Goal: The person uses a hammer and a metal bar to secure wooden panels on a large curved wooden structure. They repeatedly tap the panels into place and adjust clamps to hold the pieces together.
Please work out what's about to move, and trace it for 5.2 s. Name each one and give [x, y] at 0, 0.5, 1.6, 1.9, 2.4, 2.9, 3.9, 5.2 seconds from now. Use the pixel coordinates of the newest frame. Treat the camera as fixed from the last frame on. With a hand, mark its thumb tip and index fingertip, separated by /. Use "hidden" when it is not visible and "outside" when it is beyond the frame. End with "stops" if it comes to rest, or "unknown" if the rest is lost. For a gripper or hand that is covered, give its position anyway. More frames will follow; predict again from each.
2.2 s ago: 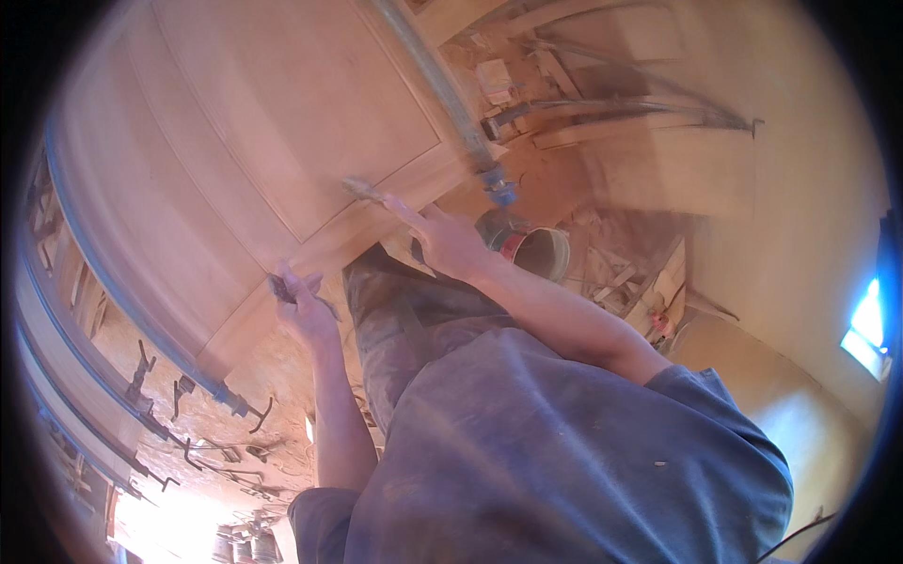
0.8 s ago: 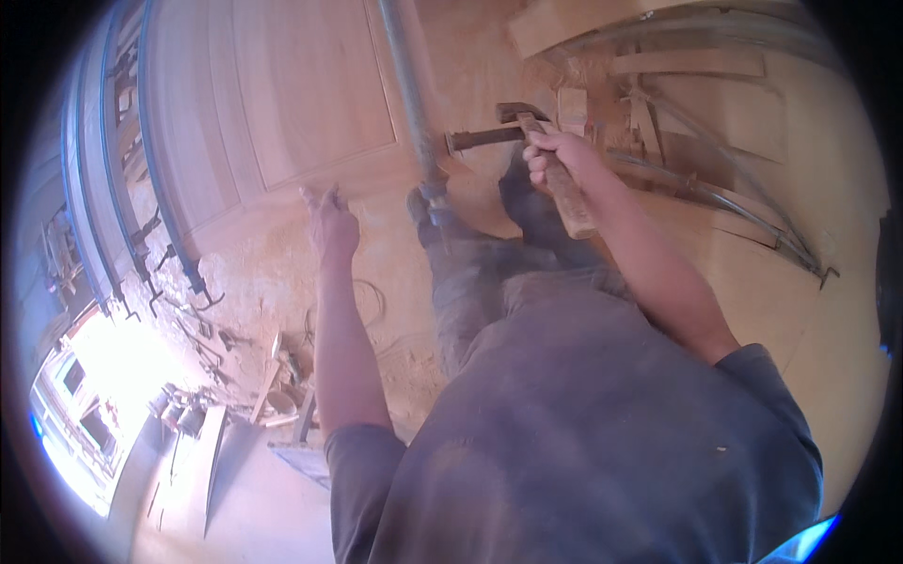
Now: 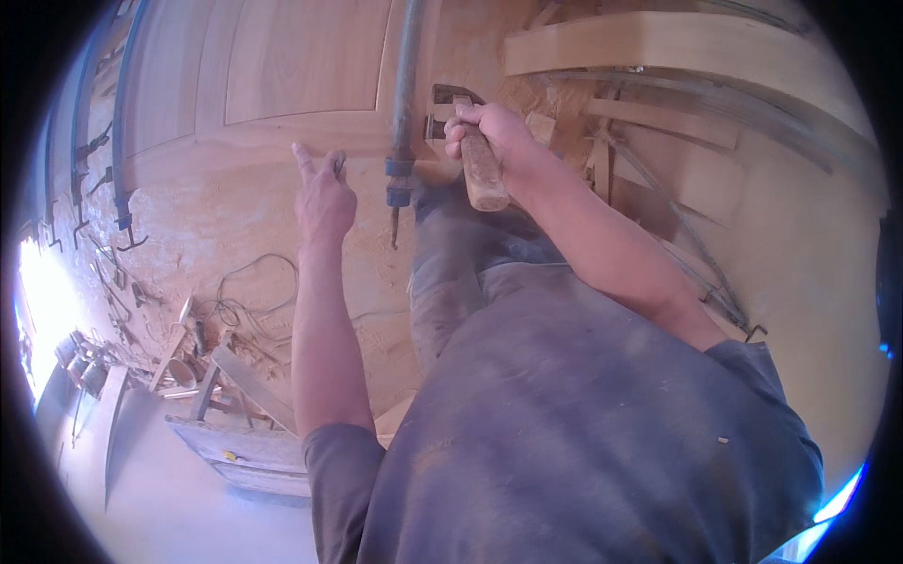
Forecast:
wooden-handled hatchet hammer: [471, 138] [519, 147] [593, 106] [580, 95] [581, 106] [588, 106] [617, 102] outside
flat slotted metal bar: [339, 166] [338, 163] [451, 169] [459, 164] [448, 161] [453, 154] [430, 163] hidden
left hand: [338, 167]/[338, 153] [337, 167]/[337, 152] [462, 166]/[444, 152] [470, 167]/[461, 155] [460, 161]/[451, 148] [461, 159]/[449, 145] [439, 165]/[421, 148] [407, 200]/[410, 202]
right hand: [462, 106]/[460, 113] [506, 120]/[504, 126] [570, 93]/[566, 93] [556, 86]/[556, 92] [557, 93]/[562, 104] [568, 96]/[568, 101] [602, 91]/[601, 95] outside

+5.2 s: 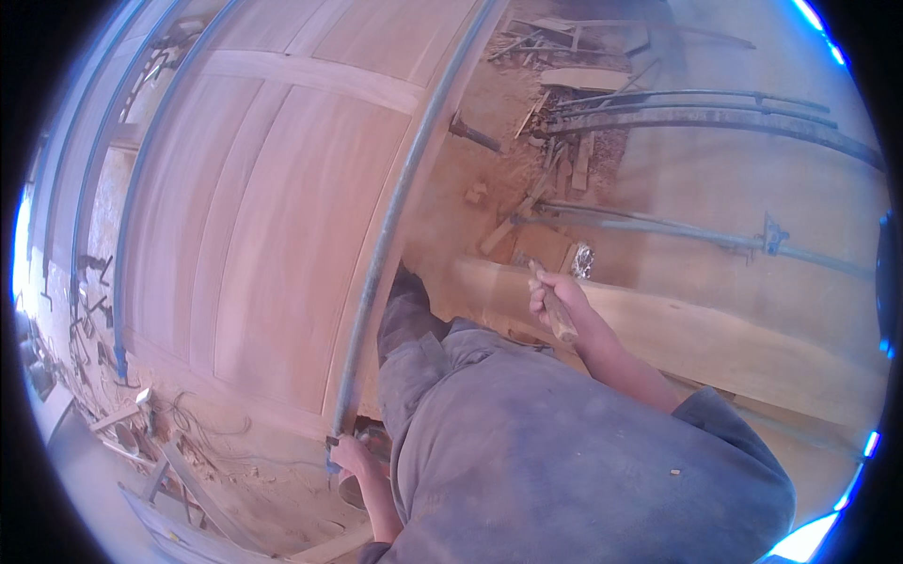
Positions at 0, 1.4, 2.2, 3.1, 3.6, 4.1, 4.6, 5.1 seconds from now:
wooden-handled hatchet hammer: [547, 293] [566, 131] [432, 8] [389, 18] [395, 5] outside [349, 4] [356, 9]
flat slotted metal bar: hidden hidden [376, 109] [301, 114] [289, 70] [293, 55] [316, 59] [307, 65]
left hand: [349, 436]/[352, 435] [361, 304]/[343, 305] [378, 98]/[359, 86] [313, 96]/[304, 111] [284, 61]/[277, 64] [299, 56]/[300, 40] [321, 53]/[318, 45] [315, 58]/[310, 54]
right hand: [540, 273]/[534, 279] [555, 117]/[553, 123] [456, 12]/[440, 4] [415, 13]/[405, 12] [419, 5]/[415, 3] outside outside outside

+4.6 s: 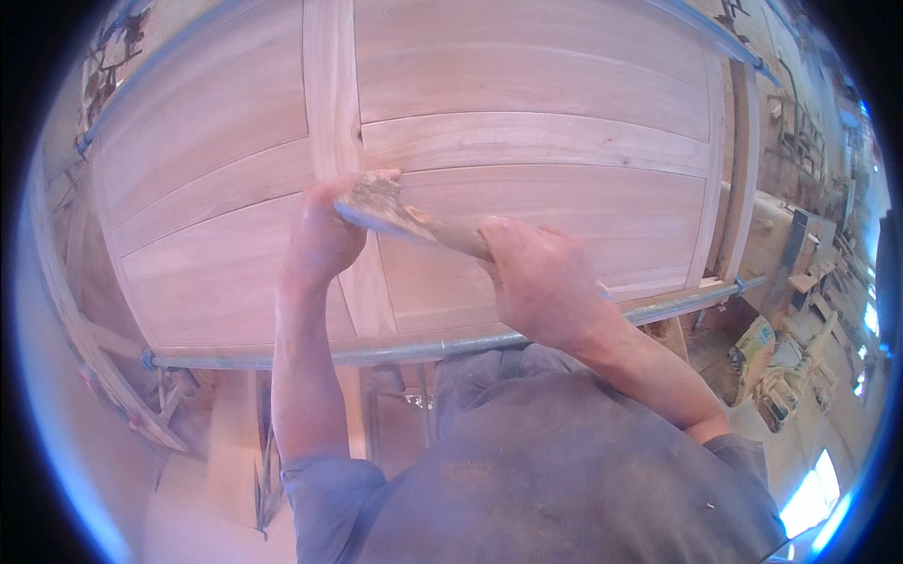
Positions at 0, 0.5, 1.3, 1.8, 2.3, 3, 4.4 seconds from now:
wooden-handled hatchet hammer: [437, 231] [451, 227] [521, 187] [531, 112] outside outside [528, 252]
flat slotted metal bar: [360, 202] [349, 192] outside outside hidden hidden [468, 63]
left hand: [376, 198]/[391, 178] [366, 193]/[375, 174] outside outside outside outside [476, 83]/[504, 65]
right hand: [495, 255]/[491, 244] [505, 268]/[512, 255] [545, 204]/[543, 197] [551, 149]/[548, 133] outside outside [525, 275]/[533, 259]

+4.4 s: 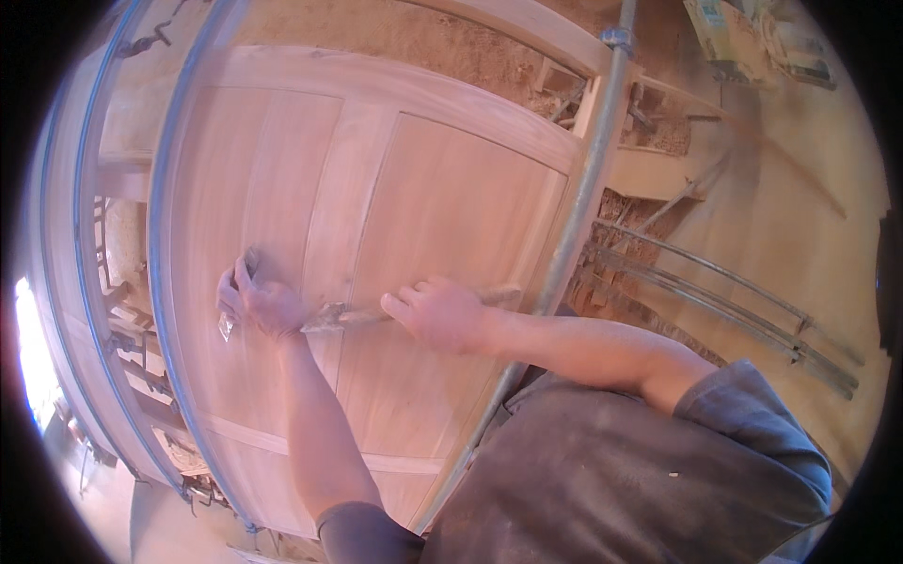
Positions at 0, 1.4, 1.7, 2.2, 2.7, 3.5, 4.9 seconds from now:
wooden-handled hatchet hammer: [388, 310] [643, 272] [603, 250] [636, 239] [610, 98] [310, 57] [370, 101]
flat slotted metal bar: [237, 293] [305, 170] [307, 165] [291, 169] [316, 153] [339, 133] [262, 261]
left hand: [254, 285]/[244, 258] [307, 160]/[282, 151] [315, 150]/[293, 144] [286, 152]/[277, 149] [302, 146]/[303, 139] [333, 128]/[332, 117] [282, 252]/[266, 229]
right hand: [407, 321]/[397, 307] [637, 259]/[635, 265] [592, 221]/[592, 226] [624, 220]/[624, 222] [608, 128]/[606, 125] [434, 47]/[334, 51] [401, 89]/[391, 82]

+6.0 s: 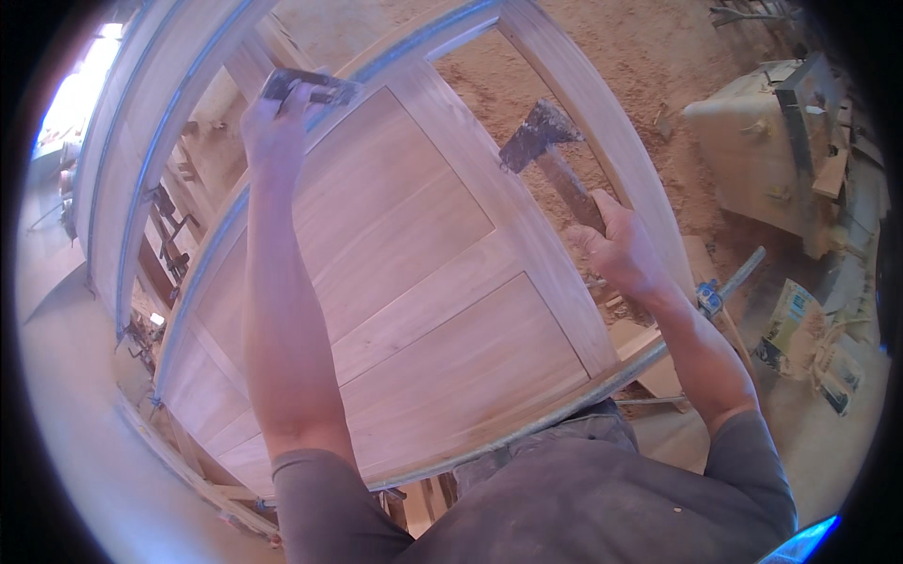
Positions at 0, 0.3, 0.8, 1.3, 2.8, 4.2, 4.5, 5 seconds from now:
wooden-handled hatchet hammer: [567, 183] [560, 152] [482, 39] [349, 40] [522, 392] [279, 426] [274, 422] [279, 428]
flat slotted metal bar: [309, 89] [332, 67] [338, 62] [340, 56] [430, 342] stops
left hand: [305, 86]/[314, 75] [329, 65]/[331, 64] [333, 59]/[341, 53] [336, 58]/[336, 57] [492, 471]/[479, 467] [330, 508]/[328, 499] [283, 479]/[279, 472] [285, 475]/[272, 468]
right hand: [577, 231]/[583, 217] [575, 204]/[580, 190] [480, 57]/outside [409, 51]/[350, 17] [541, 404]/[513, 382] [286, 432]/[287, 425] [289, 432]/[284, 424] [292, 438]/[283, 430]

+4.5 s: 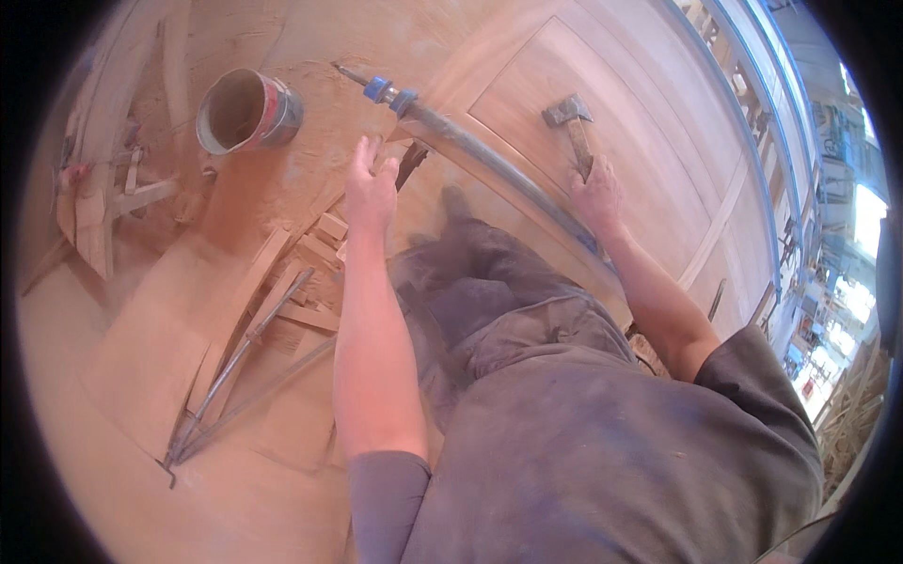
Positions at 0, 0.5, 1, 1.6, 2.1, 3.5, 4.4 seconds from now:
wooden-handled hatchet hammer: [581, 145] [582, 159] [588, 162] [599, 164] [595, 169] stops
left hand: [392, 158]/[367, 137] [387, 157]/[386, 120] [396, 151]/[380, 136] [411, 148]/[400, 130] [404, 160]/[400, 134] [398, 156]/[380, 138] [404, 149]/[387, 118]
right hand: [575, 175]/[590, 167] [574, 183]/[594, 171] [581, 186]/[599, 173] [593, 190]/[608, 178] [587, 193]/[604, 181] stops

